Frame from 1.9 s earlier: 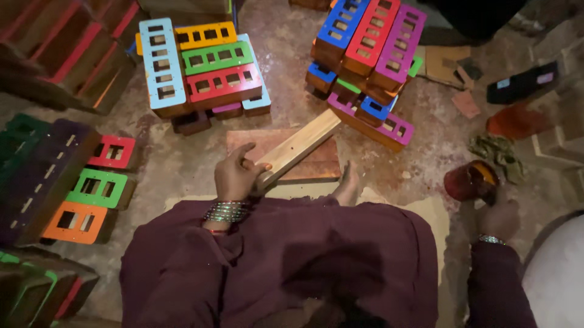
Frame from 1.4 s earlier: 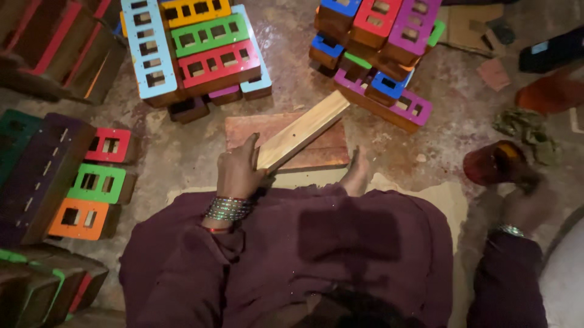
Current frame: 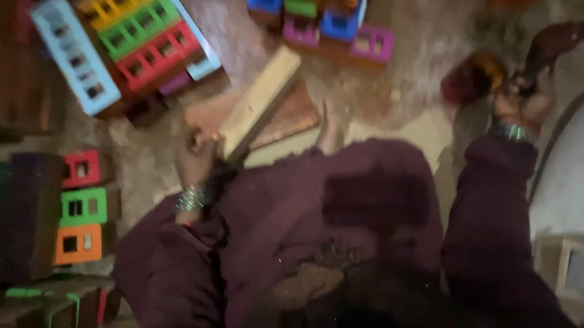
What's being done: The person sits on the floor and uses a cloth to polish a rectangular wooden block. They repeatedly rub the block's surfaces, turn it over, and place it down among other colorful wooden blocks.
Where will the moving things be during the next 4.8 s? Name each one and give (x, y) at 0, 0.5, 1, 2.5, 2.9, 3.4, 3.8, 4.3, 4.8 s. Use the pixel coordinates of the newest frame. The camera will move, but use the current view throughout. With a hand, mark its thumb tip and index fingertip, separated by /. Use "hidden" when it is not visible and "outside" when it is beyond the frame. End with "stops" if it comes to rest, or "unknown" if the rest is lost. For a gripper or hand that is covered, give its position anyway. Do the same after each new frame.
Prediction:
rectangular wooden block: (257, 105) (260, 113) (263, 113) (265, 109) (266, 104) (269, 103) (268, 105) (265, 104) (260, 107)
dark stained polishing cloth: (543, 56) (431, 59) (333, 61) (303, 61) (227, 139) (268, 96) (276, 96) (284, 69) (337, 52)
left hand: (214, 134)/(196, 128) (214, 132)/(193, 129) (207, 120)/(188, 120) (210, 134)/(184, 112) (197, 117)/(179, 120) (195, 115)/(178, 120) (195, 115)/(180, 118) (256, 149)/(217, 117) (238, 146)/(212, 121)

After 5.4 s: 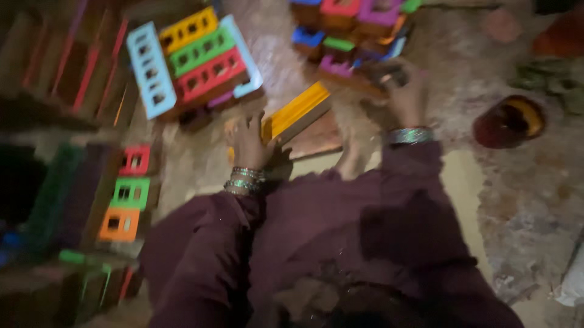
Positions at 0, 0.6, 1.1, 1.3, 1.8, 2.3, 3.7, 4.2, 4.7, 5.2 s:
rectangular wooden block: (290, 118) (288, 95) (289, 109) (293, 113) (298, 118) (279, 108) (275, 137) (271, 136) stops
dark stained polishing cloth: (383, 77) (388, 61) (345, 85) (293, 110) (298, 109) (358, 91) (274, 122) (269, 135) (337, 98) (265, 124)
left hand: (280, 139)/(264, 110) (290, 107)/(259, 66) (291, 131)/(239, 94) (300, 133)/(249, 98) (305, 137)/(256, 102) (284, 131)/(228, 99) (270, 156)/(209, 117) (255, 167)/(193, 131) (259, 166)/(196, 123) (264, 165)/(205, 123)
right hand: (384, 79)/(389, 63) (386, 65)/(397, 40) (343, 96)/(345, 61) (330, 122)/(319, 91) (330, 123)/(323, 93) (358, 95)/(360, 76) (300, 130)/(298, 107) (297, 139)/(295, 123) (343, 105)/(345, 90) (290, 132)/(278, 113)

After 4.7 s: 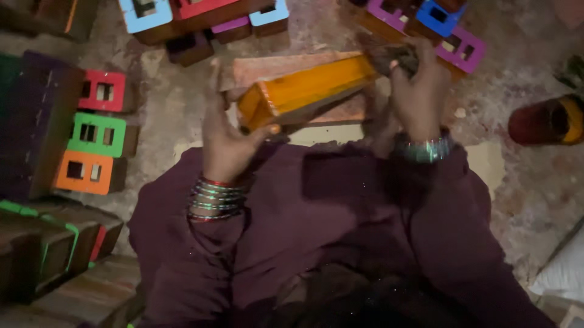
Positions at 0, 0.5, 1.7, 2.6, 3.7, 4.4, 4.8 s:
rectangular wooden block: (308, 90) (304, 95) (313, 95) (299, 82) (316, 37) (301, 54) (303, 67)
dark stained polishing cloth: (389, 56) (315, 80) (304, 85) (391, 69) (429, 15) (385, 50) (358, 59)
left hand: (283, 128)/(214, 58) (289, 128)/(224, 61) (299, 131)/(239, 65) (247, 115)/(211, 61) (307, 72)/(291, 29) (292, 87)/(276, 52) (295, 96)/(279, 56)
right hand: (393, 67)/(402, 47) (347, 97)/(338, 69) (353, 104)/(336, 78) (403, 69)/(408, 52) (425, 39)/outside (398, 78)/(413, 32) (374, 90)/(388, 46)

